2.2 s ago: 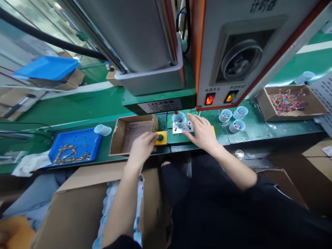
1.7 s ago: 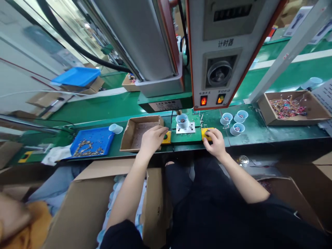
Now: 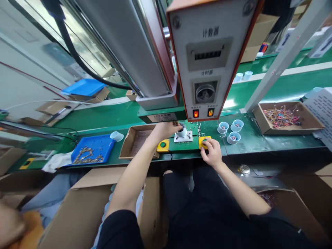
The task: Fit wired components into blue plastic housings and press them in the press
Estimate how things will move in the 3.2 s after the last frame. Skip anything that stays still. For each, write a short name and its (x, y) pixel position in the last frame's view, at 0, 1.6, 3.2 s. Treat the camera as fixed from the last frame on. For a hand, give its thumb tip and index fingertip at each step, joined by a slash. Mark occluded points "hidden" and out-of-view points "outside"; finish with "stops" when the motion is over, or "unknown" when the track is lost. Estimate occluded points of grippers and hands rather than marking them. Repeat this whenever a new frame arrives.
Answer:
left hand: (181, 128)/(178, 129) (181, 127)/(180, 129) (161, 140)/(163, 141)
right hand: (203, 147)/(202, 143) (202, 147)/(201, 144) (214, 163)/(207, 161)

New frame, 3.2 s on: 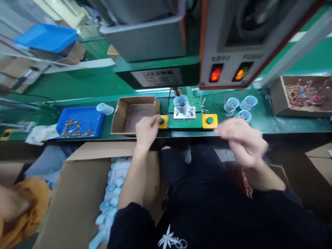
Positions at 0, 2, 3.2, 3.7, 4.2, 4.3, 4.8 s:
left hand: (160, 115)/(163, 116) (144, 116)/(147, 117) (162, 121)/(165, 120) (167, 113)/(171, 114) (181, 101)/(177, 103) (184, 101)/(181, 103) (186, 99)/(182, 102)
right hand: (229, 147)/(219, 144) (217, 100)/(221, 96) (209, 122)/(209, 117) (206, 128)/(206, 122) (207, 127)/(209, 121) stops

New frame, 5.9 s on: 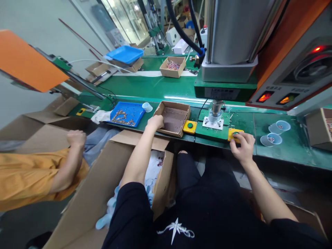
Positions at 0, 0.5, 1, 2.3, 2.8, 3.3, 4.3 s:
light blue plastic housing: (271, 140) (271, 140) (271, 140) (216, 117) stops
left hand: (162, 129)/(162, 126) (180, 118)/(182, 118) (175, 126)/(175, 128) (194, 132)/(196, 132) (191, 126)/(192, 127) (203, 118)/(206, 118) (213, 115)/(210, 113)

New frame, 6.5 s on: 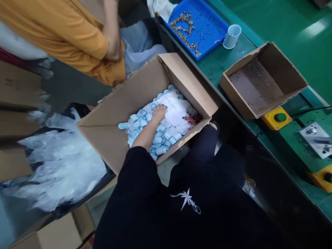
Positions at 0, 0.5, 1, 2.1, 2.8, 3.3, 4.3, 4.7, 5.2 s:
light blue plastic housing: hidden (189, 117) (191, 120) (234, 198) (239, 212) (244, 214) (255, 198) (257, 196) (256, 192)
small red wired component: hidden hidden hidden (246, 179) (241, 189) (240, 184) (239, 175) (246, 190) (246, 190)
small red wired component: hidden hidden hidden (232, 177) (228, 186) hidden hidden hidden hidden
left hand: (165, 115)/(168, 109) (188, 116)/(190, 113) (193, 119)/(192, 113) (239, 202)/(236, 191) (240, 181)/(234, 181) (244, 189)/(232, 189) (246, 176)/(238, 173) (248, 193)/(252, 191) (242, 189)/(252, 191)

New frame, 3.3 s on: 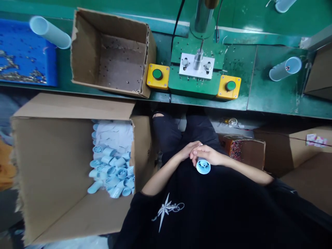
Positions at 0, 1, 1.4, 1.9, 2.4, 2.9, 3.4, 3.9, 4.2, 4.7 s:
light blue plastic housing: (203, 165) (205, 146) (205, 143) (204, 140) (203, 140) (203, 140) (199, 145) (200, 143) (199, 146) (197, 144)
small red wired component: (191, 146) (182, 141) (186, 151) (189, 150) (195, 151) (192, 152) (197, 143) (198, 144) stops
left hand: (202, 143)/(201, 149) (183, 139)/(185, 139) (189, 152)/(193, 147) (188, 151)/(193, 146) (192, 154)/(197, 151) (191, 155)/(194, 152) (198, 144)/(197, 142) (198, 139)/(198, 138) (204, 145)/(197, 131) (198, 143)/(193, 131)
right hand: (193, 152)/(191, 160) (206, 139)/(197, 131) (199, 152)/(197, 133) (198, 144)/(197, 133) (199, 143)/(197, 133) (199, 143)/(197, 134) (195, 145)/(191, 137) (196, 143)/(191, 134) (195, 147)/(191, 140) (192, 147)/(189, 140)

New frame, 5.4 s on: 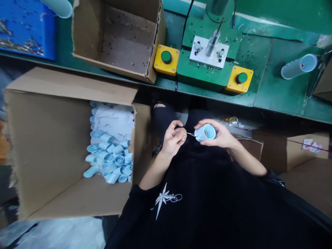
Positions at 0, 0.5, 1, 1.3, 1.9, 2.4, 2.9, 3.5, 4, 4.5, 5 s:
light blue plastic housing: (205, 133) (202, 131) (237, 30) (223, 24) (225, 26) (217, 34) (218, 32) stops
small red wired component: (206, 133) (202, 130) (242, 23) (227, 18) (225, 19) (221, 26) (222, 24) (222, 24) hidden hidden hidden
small red wired component: hidden hidden (188, 137) (186, 135) (183, 135) (185, 132) (190, 127) (190, 129) (186, 131) (192, 131) (195, 130)
left hand: (186, 133)/(182, 129) (174, 122)/(177, 123) (191, 129)/(190, 129) (188, 129)/(188, 128) (185, 126)/(187, 129) (187, 125)/(190, 125) (192, 127)/(191, 128) (192, 128)/(191, 126) (185, 135)/(185, 135) (111, 132)/(106, 138) (121, 139)/(108, 146)
right hand: (198, 143)/(197, 123) (193, 140)/(196, 125) (214, 45)/outside (203, 38)/outside (204, 39)/outside (202, 42)/(222, 2) (199, 41)/outside (193, 103)/(199, 75) (187, 131)/(187, 129) (190, 132)/(190, 129) (191, 138)/(189, 129)

